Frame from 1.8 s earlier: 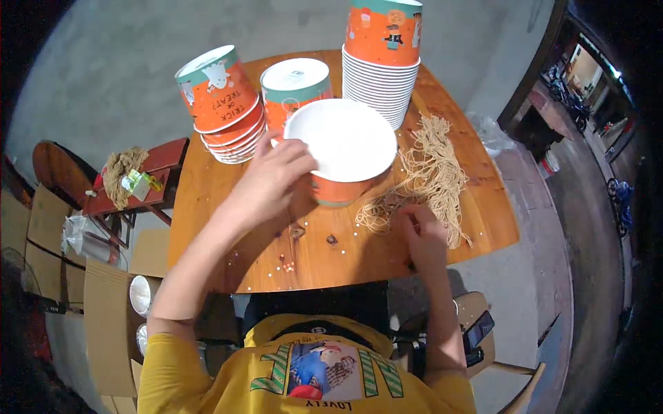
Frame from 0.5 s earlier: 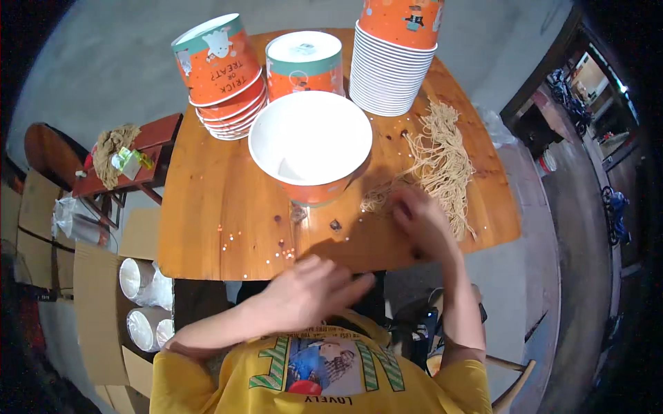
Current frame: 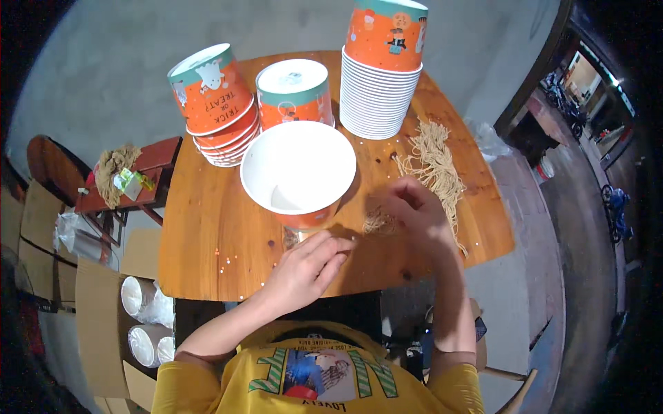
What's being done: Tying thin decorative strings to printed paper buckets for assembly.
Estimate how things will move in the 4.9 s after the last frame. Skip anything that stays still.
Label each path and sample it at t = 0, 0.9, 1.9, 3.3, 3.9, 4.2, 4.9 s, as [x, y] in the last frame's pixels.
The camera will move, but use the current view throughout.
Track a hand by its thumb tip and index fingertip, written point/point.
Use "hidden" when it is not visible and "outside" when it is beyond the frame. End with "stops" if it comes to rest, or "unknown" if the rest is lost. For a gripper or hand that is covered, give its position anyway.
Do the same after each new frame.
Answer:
orange paper bucket with white interior: [298, 174] [298, 174] [298, 174] [278, 179] [273, 182] [280, 182] [301, 181]
thin beige string: [379, 215] [338, 251] [345, 243] [330, 207] [313, 209] [318, 205] [354, 199]
left hand: [343, 259]/[349, 247] [320, 259]/[315, 253] [326, 262]/[334, 248] [286, 226]/[304, 190] [284, 234]/[306, 193] [312, 208]/[322, 203] [337, 188]/[339, 186]
right hand: [388, 201]/[389, 199] [360, 249]/[360, 240] [347, 250]/[346, 241] [337, 213]/[341, 211] [318, 213]/[326, 213] [330, 212]/[335, 211] [358, 206]/[361, 197]

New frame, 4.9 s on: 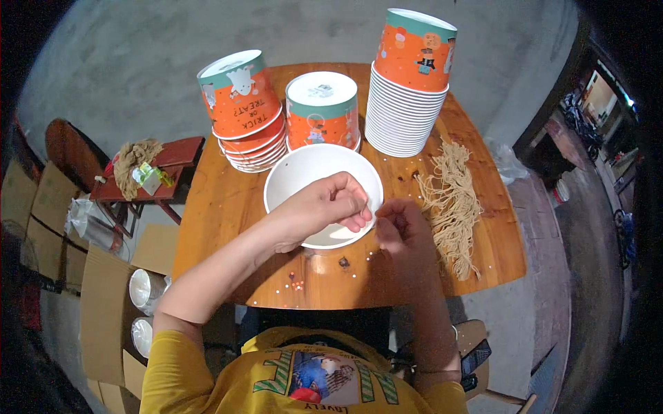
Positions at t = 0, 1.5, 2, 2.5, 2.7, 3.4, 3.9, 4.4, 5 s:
orange paper bucket with white interior: [323, 195] [338, 197] [347, 196] [350, 195] [352, 194] stops
thin beige string: [374, 215] [392, 216] [397, 209] [400, 207] [403, 207] [400, 216] [401, 215] [404, 217] [401, 221]
left hand: [359, 204]/[361, 202] [382, 222]/[384, 218] [388, 221]/[389, 215] [391, 215]/[395, 210] [394, 211]/[399, 208] [395, 215]/[397, 204] [399, 216]/[397, 207] [398, 215]/[403, 205] [401, 225]/[397, 221]
right hand: [377, 222]/[380, 213] [395, 220]/[401, 218] [402, 215]/[403, 211] [404, 207]/[406, 202] [408, 208]/[413, 206] [408, 229]/[408, 222] [411, 219]/[409, 214] [407, 220]/[409, 218] [406, 223]/[408, 222]

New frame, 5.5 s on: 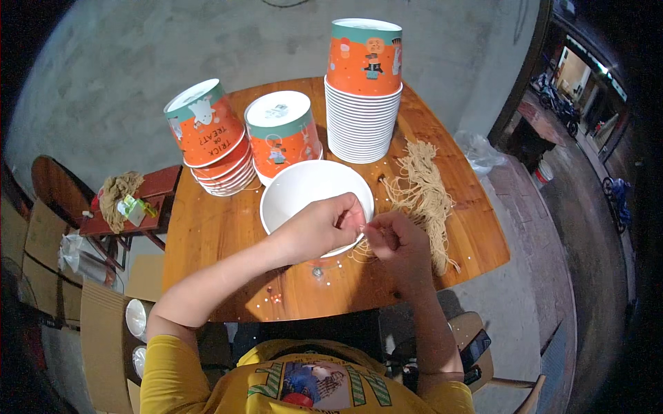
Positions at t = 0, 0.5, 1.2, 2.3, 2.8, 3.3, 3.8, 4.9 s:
left hand: [356, 235]/[357, 230] [351, 230]/[350, 225] [352, 232]/[358, 222] [354, 230]/[353, 225] [357, 232]/[358, 226] [361, 231]/[359, 206] [360, 231]/[358, 206] [362, 234]/[363, 214]

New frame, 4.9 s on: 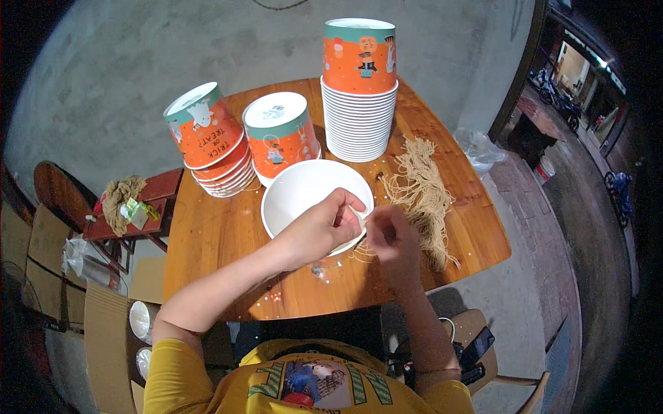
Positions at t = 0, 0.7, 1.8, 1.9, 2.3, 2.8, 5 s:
orange paper bucket with white interior: [317, 207] [316, 205] [319, 205] [320, 205] [318, 204] [318, 206] [288, 211]
thin beige string: [364, 227] [364, 226] [365, 237] [366, 237] [365, 241] [363, 237] [304, 222]
left hand: [358, 230]/[359, 211] [349, 224]/[351, 222] [357, 223]/[351, 225] [356, 223]/[351, 225] [350, 222]/[345, 223] [353, 222]/[347, 223] [300, 249]/[290, 253]
right hand: [368, 224]/[371, 220] [376, 224]/[379, 221] [373, 242]/[379, 238] [372, 245]/[379, 239] [372, 251]/[379, 236] [373, 244]/[374, 240] [310, 199]/[315, 197]

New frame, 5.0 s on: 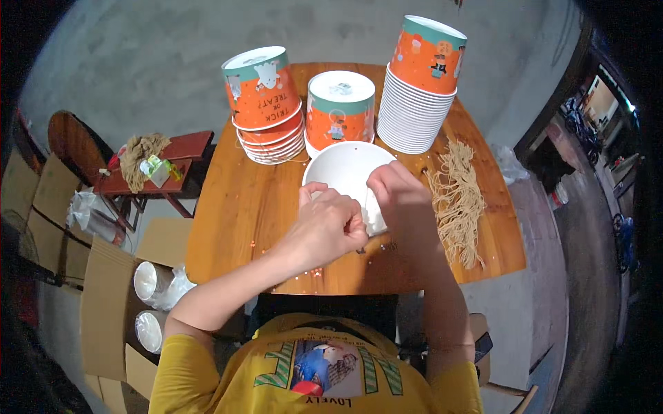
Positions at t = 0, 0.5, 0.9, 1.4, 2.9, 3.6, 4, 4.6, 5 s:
orange paper bucket with white interior: [351, 189] [356, 193] [362, 219] [305, 206] [281, 211] stops
thin beige string: [367, 203] [358, 206] [339, 209] [365, 167] [332, 197] [320, 186] [317, 184] [316, 185] [330, 238]
left hand: [359, 229]/[347, 232] [344, 247]/[348, 234] [306, 242]/[312, 237] [259, 182]/[268, 176] [355, 292]/[354, 267] [317, 298]/[324, 286] [297, 303]/[306, 287] [309, 300]/[299, 263] [297, 294]/[295, 287]
right hand: [375, 182]/[379, 181] [366, 186]/[373, 186] [362, 197]/[365, 195] [454, 162]/[442, 158] [377, 246]/[361, 249] [347, 275]/[344, 253] [314, 299]/[309, 275] [324, 275]/[323, 273] [321, 287]/[322, 277]

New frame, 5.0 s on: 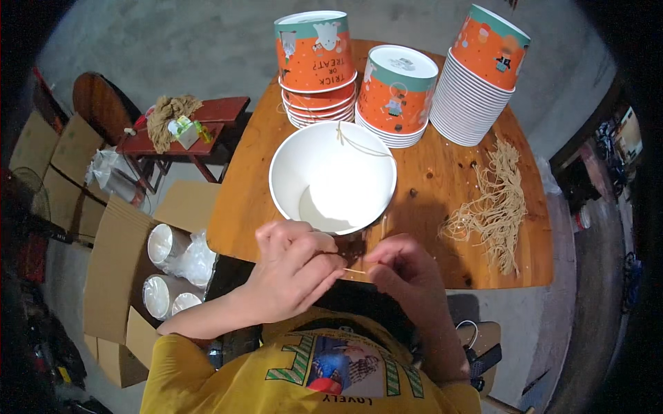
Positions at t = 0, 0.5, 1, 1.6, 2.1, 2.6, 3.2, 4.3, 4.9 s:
orange paper bucket with white interior: [333, 178] [335, 175] [340, 162] [345, 162] [344, 161] [347, 156] [343, 158] [345, 163] [350, 160]
thin beige string: [385, 215] [386, 214] [363, 215] [369, 210] [369, 204] [376, 183] [374, 183] [397, 193] [402, 172]
left hand: [339, 275]/[340, 266] [316, 234]/[320, 214] [343, 219]/[360, 194] [359, 214]/[370, 194] [367, 197]/[358, 196] [371, 179]/[369, 172] [367, 184]/[357, 185] [383, 174]/[385, 176] [408, 170]/[404, 169]
right hand: [367, 269]/[371, 258] [357, 250]/[363, 247] [369, 221]/[378, 222] [372, 215]/[380, 215] [367, 219]/[378, 214] [379, 196]/[383, 198] [383, 190]/[382, 192] [407, 193]/[407, 174] [414, 177]/[412, 171]

